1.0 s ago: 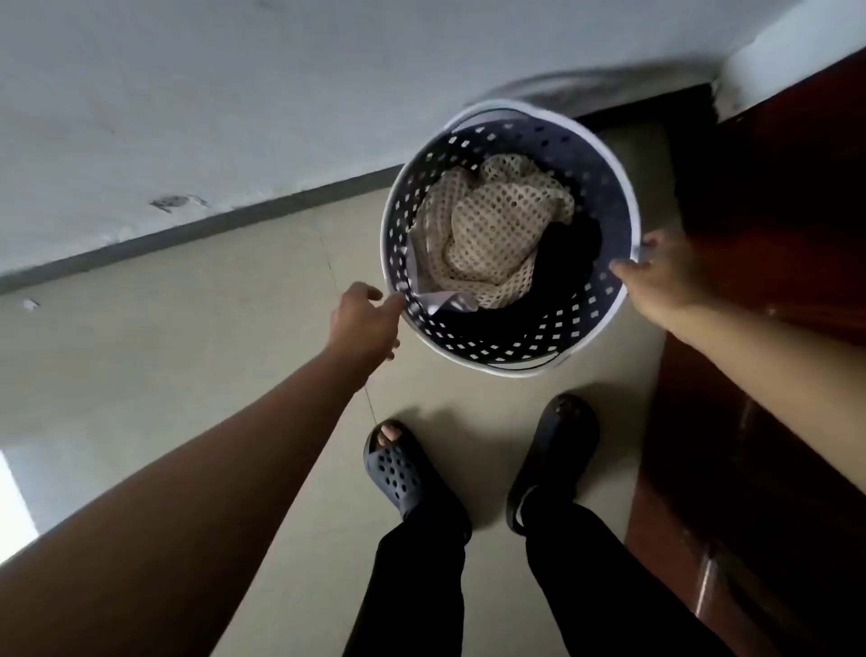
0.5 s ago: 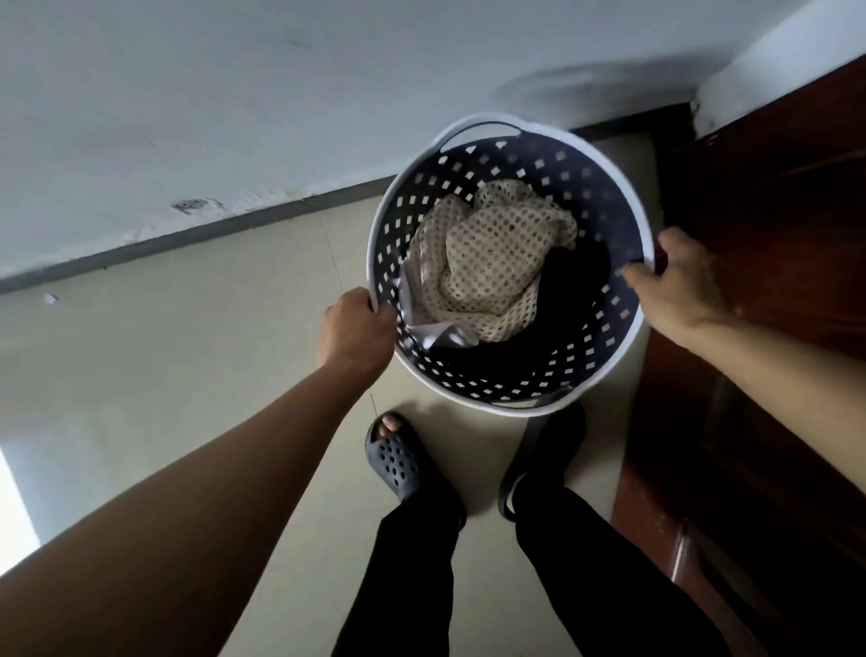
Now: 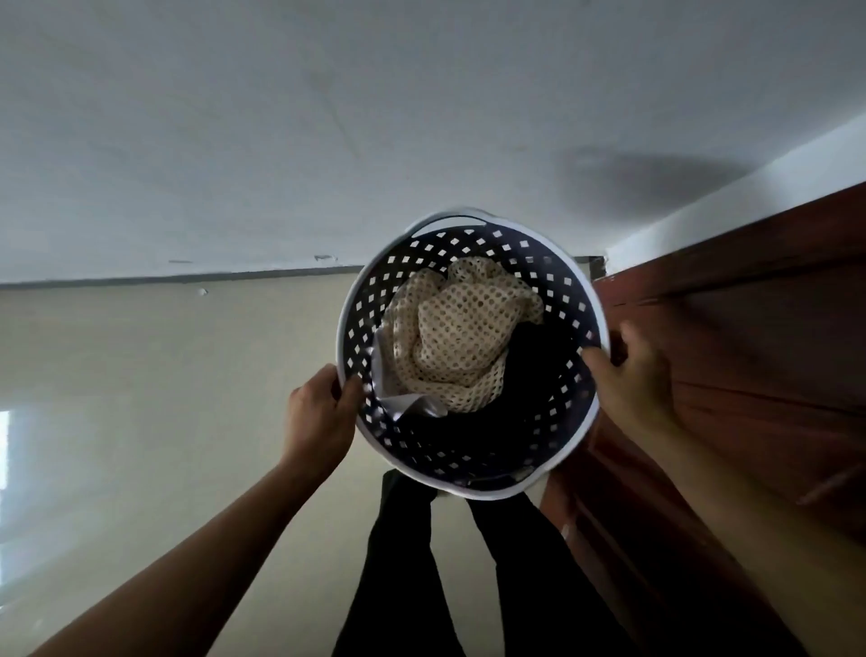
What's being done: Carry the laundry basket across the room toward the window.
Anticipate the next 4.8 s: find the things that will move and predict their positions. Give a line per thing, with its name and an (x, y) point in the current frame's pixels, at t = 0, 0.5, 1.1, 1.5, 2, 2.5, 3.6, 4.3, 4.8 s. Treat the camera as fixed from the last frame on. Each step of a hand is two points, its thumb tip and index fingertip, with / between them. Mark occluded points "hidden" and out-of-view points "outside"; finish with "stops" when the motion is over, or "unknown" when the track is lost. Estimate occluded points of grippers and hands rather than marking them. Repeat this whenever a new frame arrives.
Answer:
purple perforated laundry basket with clothes: (472, 354) (276, 615) hidden outside outside outside outside outside outside
left hand: (355, 372)/(351, 395) outside unknown
right hand: (586, 349)/(594, 359) (538, 448)/(566, 466) unknown

